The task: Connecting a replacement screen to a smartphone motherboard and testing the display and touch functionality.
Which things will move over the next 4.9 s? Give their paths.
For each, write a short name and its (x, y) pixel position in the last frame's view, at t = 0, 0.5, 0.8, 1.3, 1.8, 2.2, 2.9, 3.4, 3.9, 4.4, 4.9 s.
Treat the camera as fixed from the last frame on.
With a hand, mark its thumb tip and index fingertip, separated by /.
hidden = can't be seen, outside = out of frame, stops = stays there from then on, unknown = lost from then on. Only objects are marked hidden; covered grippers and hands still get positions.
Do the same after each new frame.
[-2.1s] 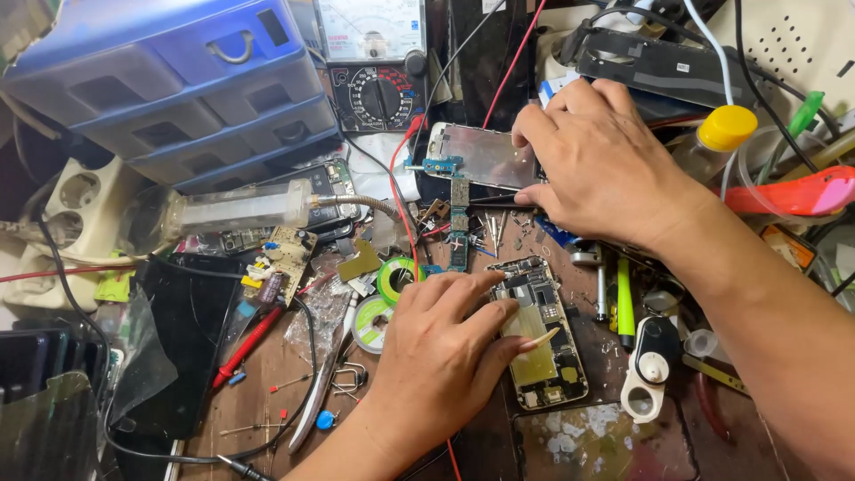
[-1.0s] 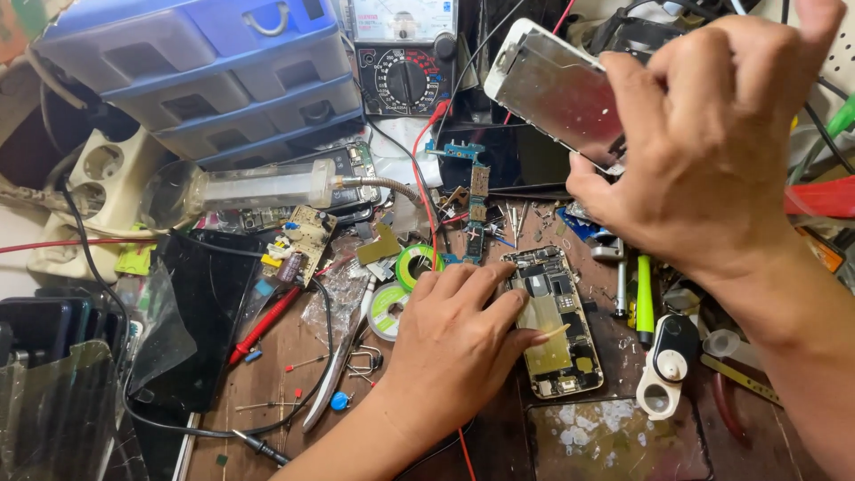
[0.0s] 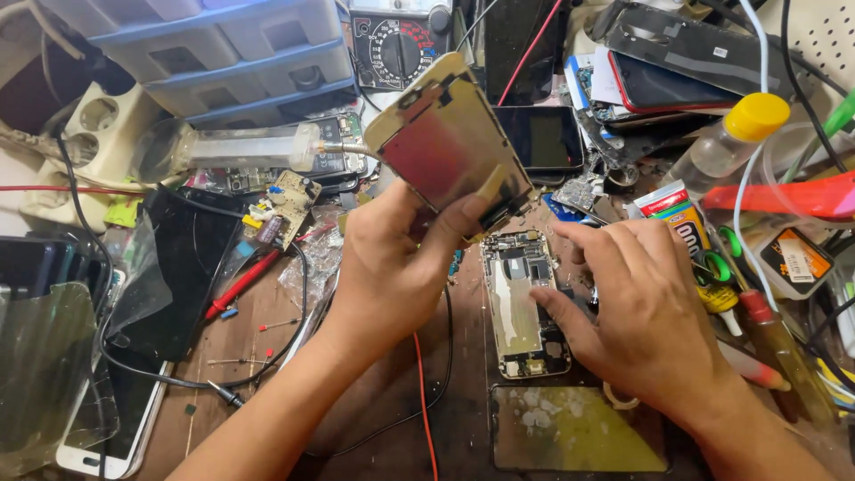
white phone screen assembly with metal backplate: (448, 147) (488, 178) (511, 208) (516, 216) (512, 206) (494, 196) (513, 211) (498, 197) (486, 195) (487, 192) (497, 196)
opened smartphone body with exposed motherboard: (525, 305) (525, 305) (532, 307) (534, 316) (532, 314) (536, 316) (520, 347) stops
left hand: (475, 202)/(471, 182) (494, 215)/(499, 190) (496, 237)/(495, 229) (502, 245)/(510, 220) (503, 236)/(508, 217) (495, 231)/(497, 216) (506, 245)/(507, 221) (494, 243)/(476, 214) (490, 236)/(456, 166) (491, 232)/(453, 164) (482, 244)/(464, 202)
right hand: (536, 291)/(559, 228) (527, 298)/(540, 231) (520, 320)/(548, 235) (522, 311)/(555, 236) (522, 311)/(550, 240) (557, 265)/(577, 283) (545, 287)/(555, 254) (570, 283)/(561, 283) (567, 288)/(569, 280) (562, 285)/(567, 281) (552, 288)/(556, 286)

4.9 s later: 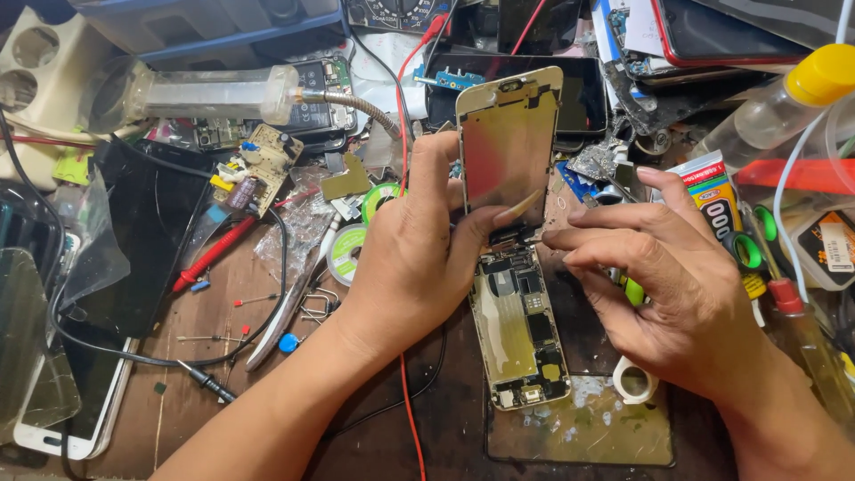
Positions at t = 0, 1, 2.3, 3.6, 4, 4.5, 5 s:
white phone screen assembly with metal backplate: (506, 154) (494, 163) (520, 170) (528, 180) (529, 180) (533, 182) (534, 185)
left hand: (486, 210)/(467, 160) (495, 202)/(468, 136) (495, 221)/(468, 171) (499, 225)/(479, 175) (500, 225)/(481, 177) (499, 224)/(488, 185) (503, 230)/(490, 188)
right hand: (563, 264)/(569, 262) (568, 268)/(572, 268) (557, 271)/(542, 277) (570, 269)/(542, 275) (572, 267)/(534, 268) (577, 265)/(533, 259) (566, 274)/(529, 260)

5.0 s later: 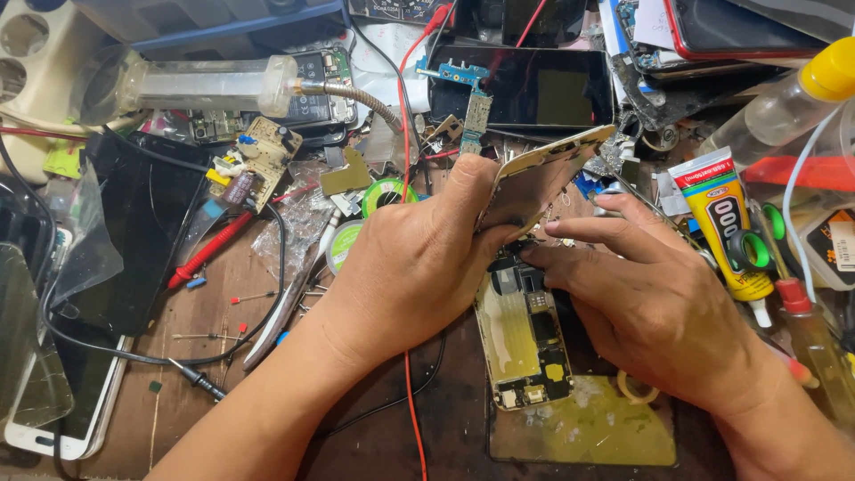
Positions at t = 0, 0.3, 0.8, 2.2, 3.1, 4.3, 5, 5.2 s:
white phone screen assembly with metal backplate: (537, 182) (537, 182) (538, 182) (532, 181) (533, 182) (514, 168) stops
left hand: (505, 228)/(491, 184) (504, 225)/(491, 181) (505, 227)/(495, 183) (506, 229)/(491, 182) (508, 231)/(493, 184) (500, 226)/(470, 157) (504, 228)/(468, 151) (501, 224)/(469, 166)
right hand: (569, 273)/(531, 258) (571, 272)/(535, 258) (567, 276)/(539, 265) (588, 274)/(546, 269) (572, 281)/(529, 272) (580, 260)/(574, 257) (564, 259)/(570, 255) (569, 261)/(570, 264)

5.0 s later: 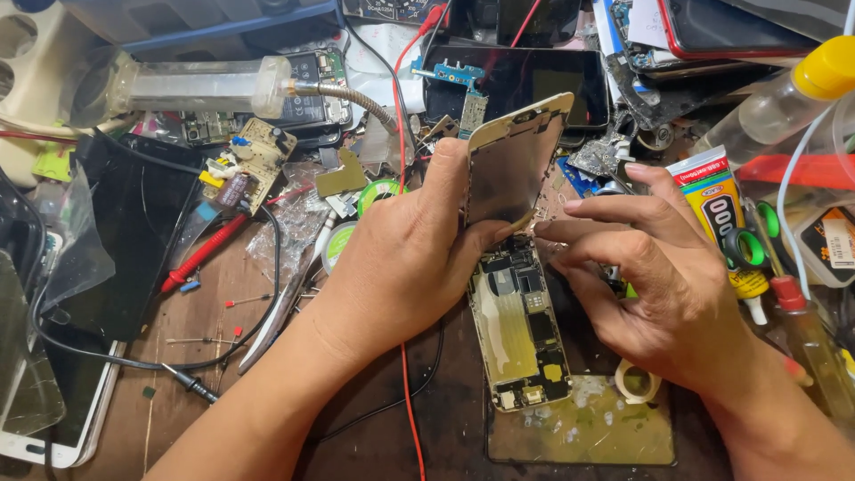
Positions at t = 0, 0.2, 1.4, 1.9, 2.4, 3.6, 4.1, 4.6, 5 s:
white phone screen assembly with metal backplate: (513, 166) (510, 164) (525, 169) (533, 200) (542, 226) (525, 190) (531, 191) stops
left hand: (499, 227)/(463, 151) (495, 223)/(463, 166) (488, 223)/(483, 164) (481, 241)/(478, 214) (494, 254)/(476, 232) (487, 249)/(490, 188) (486, 246)/(486, 203) (486, 243)/(486, 193) (488, 244)/(484, 200)
right hand: (558, 257)/(565, 253) (563, 259)/(564, 262) (558, 272)/(547, 272) (569, 266)/(543, 278) (571, 265)/(532, 262) (574, 265)/(533, 261) (558, 289)/(534, 286) (574, 268)/(531, 252) (568, 270)/(550, 270)

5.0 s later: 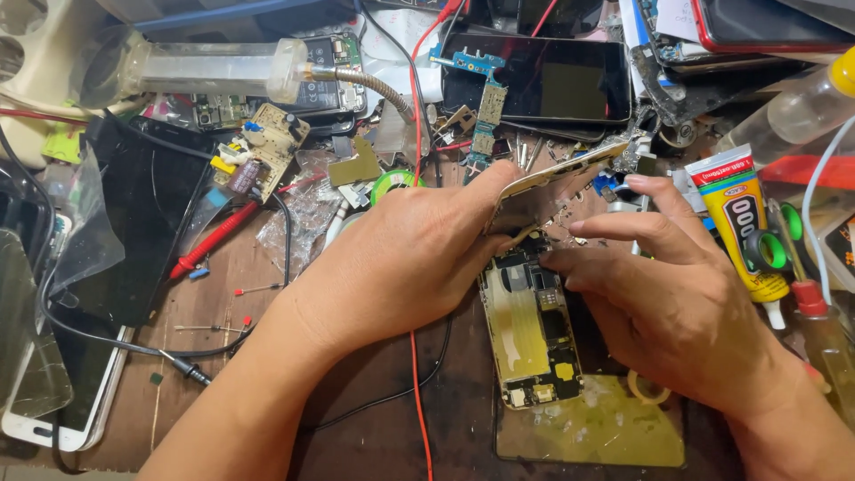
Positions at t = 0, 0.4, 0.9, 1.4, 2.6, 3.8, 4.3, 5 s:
white phone screen assembly with metal backplate: (552, 190) (559, 196) (561, 202) (560, 195) (549, 188) (563, 195) (559, 196) (575, 212)
left hand: (503, 246)/(502, 202) (494, 242)/(507, 212) (484, 243)/(532, 189) (490, 241)/(516, 197) (501, 240)/(494, 210) (509, 241)/(507, 212) (506, 242)/(499, 216) (501, 242)/(497, 234)
right hand: (585, 276)/(567, 275) (572, 266)/(545, 267) (588, 268)/(543, 267) (587, 263)/(538, 265) (580, 265)/(558, 272) (586, 265)/(590, 271) (589, 264)/(580, 269) (590, 265)/(552, 262)

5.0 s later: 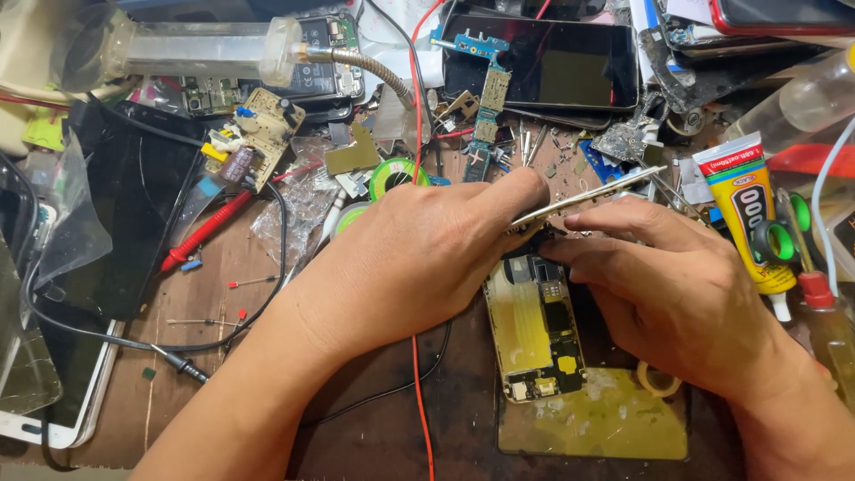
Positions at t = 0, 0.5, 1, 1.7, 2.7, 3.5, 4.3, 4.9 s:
white phone screen assembly with metal backplate: (577, 202) (572, 198) (571, 196) (571, 191) (572, 182) (571, 181) stops
left hand: (501, 232)/(497, 225) (507, 234)/(502, 216) (502, 234)/(507, 211) (503, 234)/(527, 188) (505, 231)/(511, 202) (509, 233)/(513, 199) (505, 228)/(518, 191) (510, 229)/(506, 201)
right hand: (591, 256)/(553, 253) (593, 259)/(552, 260) (591, 256)/(550, 256) (584, 261)/(551, 255) (585, 290)/(564, 285) (583, 288)/(564, 283) (569, 291)/(561, 287) (579, 277)/(568, 280)

